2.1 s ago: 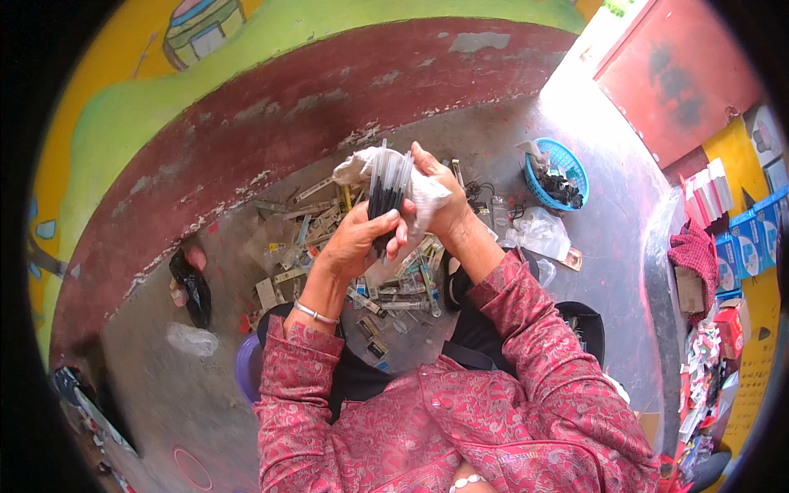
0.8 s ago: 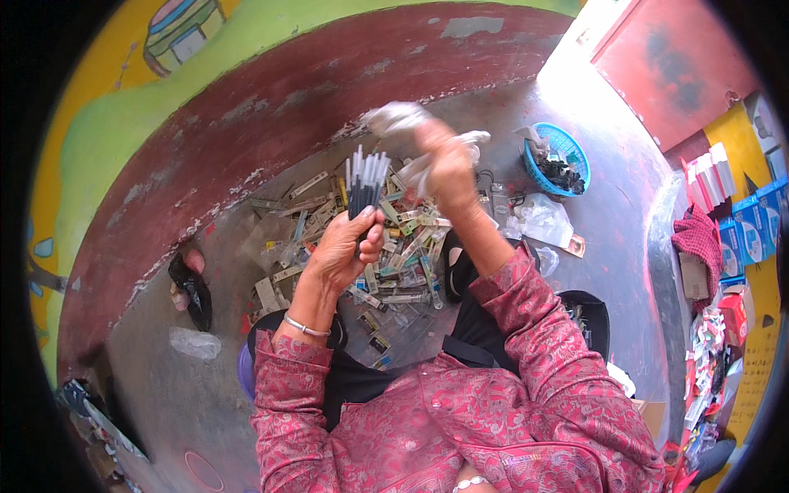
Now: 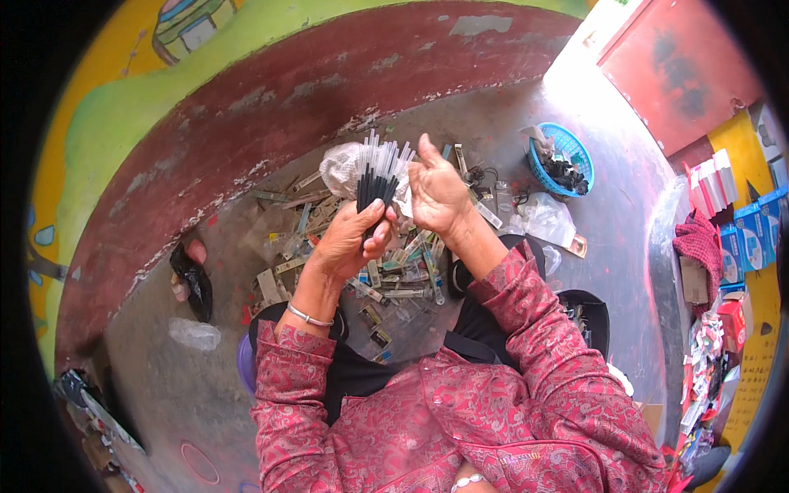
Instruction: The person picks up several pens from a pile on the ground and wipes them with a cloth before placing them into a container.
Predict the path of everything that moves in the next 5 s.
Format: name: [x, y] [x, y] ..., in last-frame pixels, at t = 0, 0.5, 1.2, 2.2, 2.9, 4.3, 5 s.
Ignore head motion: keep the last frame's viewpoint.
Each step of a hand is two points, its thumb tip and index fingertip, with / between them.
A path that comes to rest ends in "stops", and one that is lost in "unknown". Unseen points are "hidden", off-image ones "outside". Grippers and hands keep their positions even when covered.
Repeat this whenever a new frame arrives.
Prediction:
bundle of black pen refills: [376, 190] [377, 189] [382, 212] [368, 182] [374, 185] [375, 198] [385, 200]
white cloth: [357, 170] [418, 155] [388, 153] [404, 164] [410, 152] [447, 149] [364, 186]
left hand: [379, 199]/[391, 214] [375, 201]/[381, 216] [394, 222]/[389, 240] [372, 196]/[384, 212] [384, 194]/[399, 196] [379, 215]/[399, 219] [393, 212]/[402, 217]
right hand: [419, 137]/[379, 155] [451, 121]/[414, 126] [377, 179]/[380, 170] [428, 136]/[390, 140] [393, 161]/[392, 154] [464, 115]/[445, 117] [374, 184]/[373, 180]

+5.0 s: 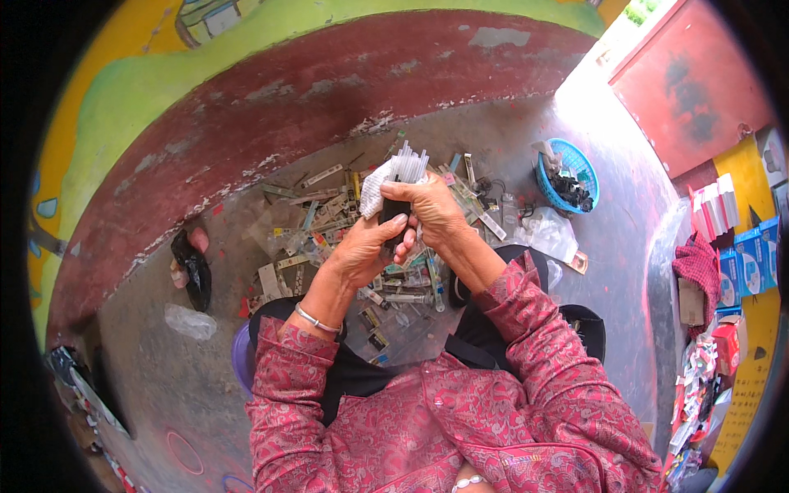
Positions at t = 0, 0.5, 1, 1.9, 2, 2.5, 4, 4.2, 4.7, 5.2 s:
bundle of black pen refills: [397, 202] [409, 214] [393, 205] [384, 191] [385, 192] [366, 186] [382, 234] [386, 217] [382, 188] [410, 190]
white cloth: [377, 187] [436, 150] [444, 130] [408, 179] [413, 183] [451, 157] [409, 161] [399, 166] [416, 180] [381, 188]
left hand: [404, 215]/[413, 221] [407, 228]/[416, 243] [398, 215]/[405, 226] [386, 203]/[398, 213] [389, 203]/[400, 213] [373, 194]/[385, 196] [393, 205]/[398, 204] [404, 231]/[407, 236] [390, 206]/[402, 206] [419, 220]/[424, 208]
right hand: [387, 186]/[386, 182] [432, 147]/[430, 145] [441, 152]/[437, 135] [437, 142]/[391, 161] [440, 143]/[398, 160] [491, 130]/[455, 124] [391, 219]/[375, 194] [389, 195]/[376, 171] [412, 175]/[397, 188] [388, 192]/[386, 192]

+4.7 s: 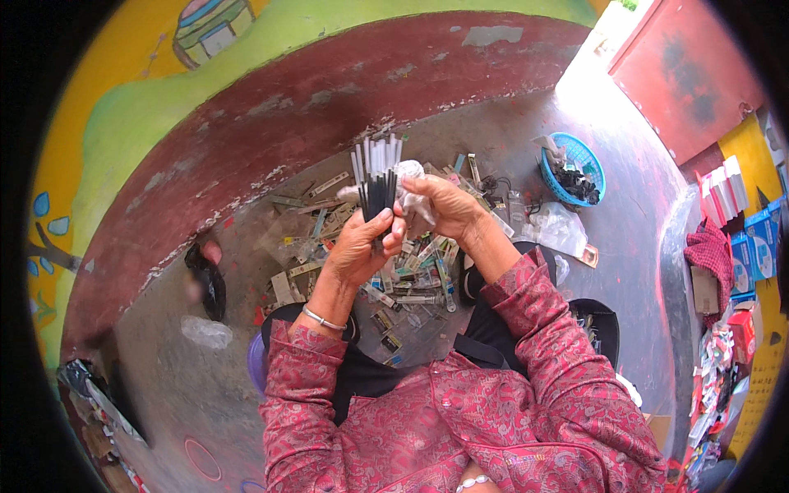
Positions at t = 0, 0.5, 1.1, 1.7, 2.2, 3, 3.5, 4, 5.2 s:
bundle of black pen refills: [378, 192] [406, 192] [370, 200] [352, 201] [315, 184] [434, 181] [416, 202] [411, 204] [388, 204]
white cloth: [411, 182] [378, 192] [394, 176] [375, 192] [394, 223] [434, 144] [407, 169] [398, 186] [435, 137]
left hand: [387, 209]/[399, 208] [416, 220]/[422, 209] [394, 183]/[391, 158] [332, 172]/[367, 168] [265, 167]/[292, 157] [376, 213]/[378, 191] [419, 226]/[431, 231] [422, 215]/[435, 230] [397, 198]/[407, 207]
right hand: [406, 177]/[393, 192] [384, 196]/[383, 196] [386, 201]/[392, 195] [386, 225]/[389, 212] [392, 198]/[384, 203] [432, 138]/[433, 141] [404, 162]/[409, 170] [392, 173]/[401, 184] [452, 139]/[436, 146]

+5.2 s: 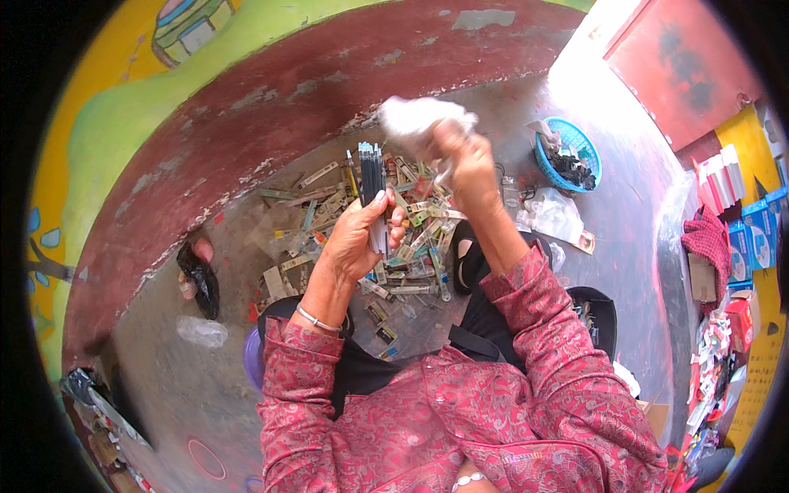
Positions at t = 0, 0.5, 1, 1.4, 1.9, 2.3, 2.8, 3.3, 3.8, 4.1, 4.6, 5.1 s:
bundle of black pen refills: [374, 197] [351, 211] [362, 189] [372, 191] [364, 182] [365, 186] [377, 185] [370, 187] [381, 194] [363, 183] [375, 181] [375, 183]
white cloth: [422, 126] [365, 174] [406, 164] [354, 154] [399, 170] [330, 192] [392, 157] [421, 159] [393, 134] [396, 175] [398, 165] [401, 168]
left hand: [384, 191]/[394, 200] [365, 199]/[370, 197] [367, 194]/[380, 203] [373, 202]/[387, 212] [371, 188]/[384, 199] [351, 188]/[369, 210] [387, 202]/[394, 213] [373, 197]/[382, 211] [381, 208]/[393, 221] [367, 198]/[382, 215] [368, 198]/[409, 212] [383, 205]/[404, 216]
right hand: [440, 127]/[423, 135] [373, 213]/[368, 202] [431, 126]/[403, 131] [364, 143]/[355, 152] [398, 146]/[379, 160] [352, 182]/[354, 187] [356, 168]/[369, 184] [440, 105]/[431, 118] [408, 125]/[394, 133] [390, 176]/[378, 185] [376, 191]/[387, 198] [371, 187]/[385, 198]

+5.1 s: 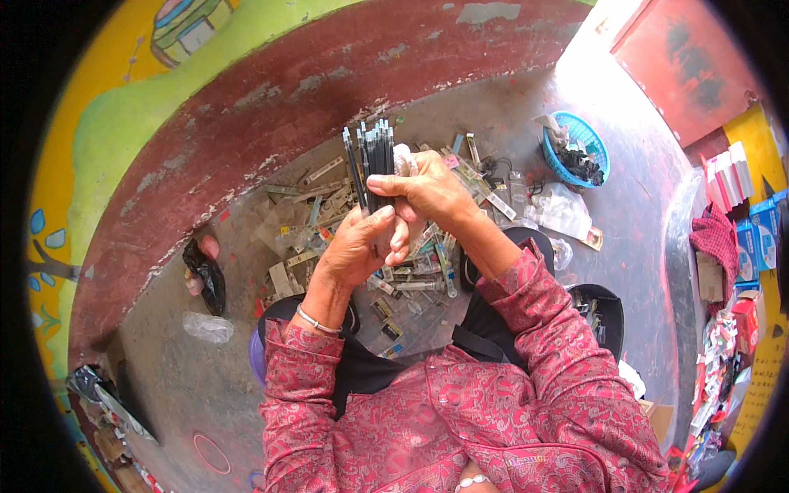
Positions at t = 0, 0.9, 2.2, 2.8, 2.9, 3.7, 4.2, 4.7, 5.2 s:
bundle of black pen refills: [377, 180] [382, 193] [362, 179] [343, 177] [346, 179] [417, 192] [411, 199] [409, 196] [393, 189]
white cloth: [404, 164] [429, 157] [413, 151] [436, 132] [440, 129] [406, 144] [413, 139] [459, 126] [412, 143]
left hand: [386, 202]/[408, 213] [383, 214]/[397, 234] [371, 193]/[384, 196] [365, 193]/[372, 202] [366, 194]/[372, 203] [434, 202]/[439, 209] [420, 210]/[423, 216] [413, 212]/[416, 220] [392, 205]/[409, 220]
right hand: [373, 183]/[388, 195] [465, 99]/[425, 101] [469, 104]/[402, 110] [505, 98]/[445, 89] [506, 97]/[445, 89] [395, 155]/[406, 138] [403, 135]/[402, 136] [459, 107]/[441, 108] [410, 144]/[400, 129]

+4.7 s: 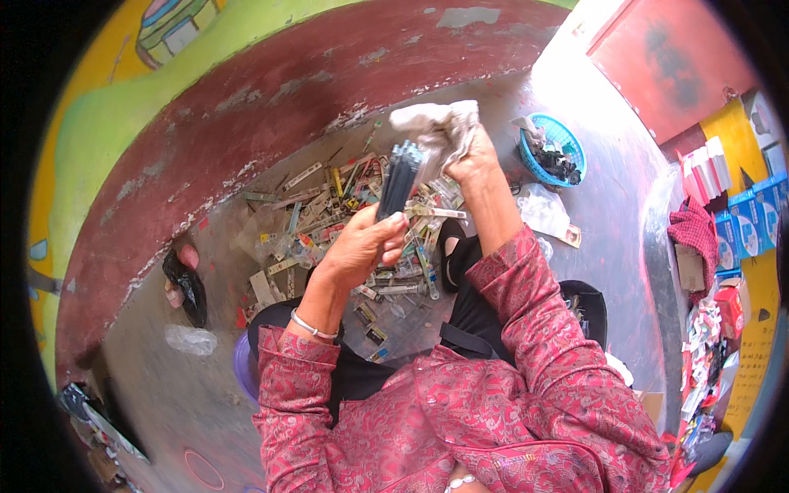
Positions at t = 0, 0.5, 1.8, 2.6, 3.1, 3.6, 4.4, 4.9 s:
bundle of black pen refills: [394, 197] [380, 190] [389, 200] [373, 191] [348, 194] [369, 186] [288, 167] [288, 174]
white cloth: [441, 128] [398, 145] [395, 145] [458, 118] [413, 124] [380, 126] [411, 139] [376, 198]
left hand: [399, 213]/[402, 220] [379, 206]/[396, 220] [397, 209]/[405, 221] [382, 202]/[390, 214] [358, 198]/[368, 207] [379, 201]/[386, 211] [297, 167]/[314, 172] [295, 162]/[310, 167]
right hand: [441, 109]/[424, 110] [396, 146]/[385, 131] [388, 137]/[380, 146] [486, 95]/[459, 84] [448, 97]/[418, 96] [402, 125]/[378, 126] [405, 112]/[407, 127] [376, 180]/[377, 173]

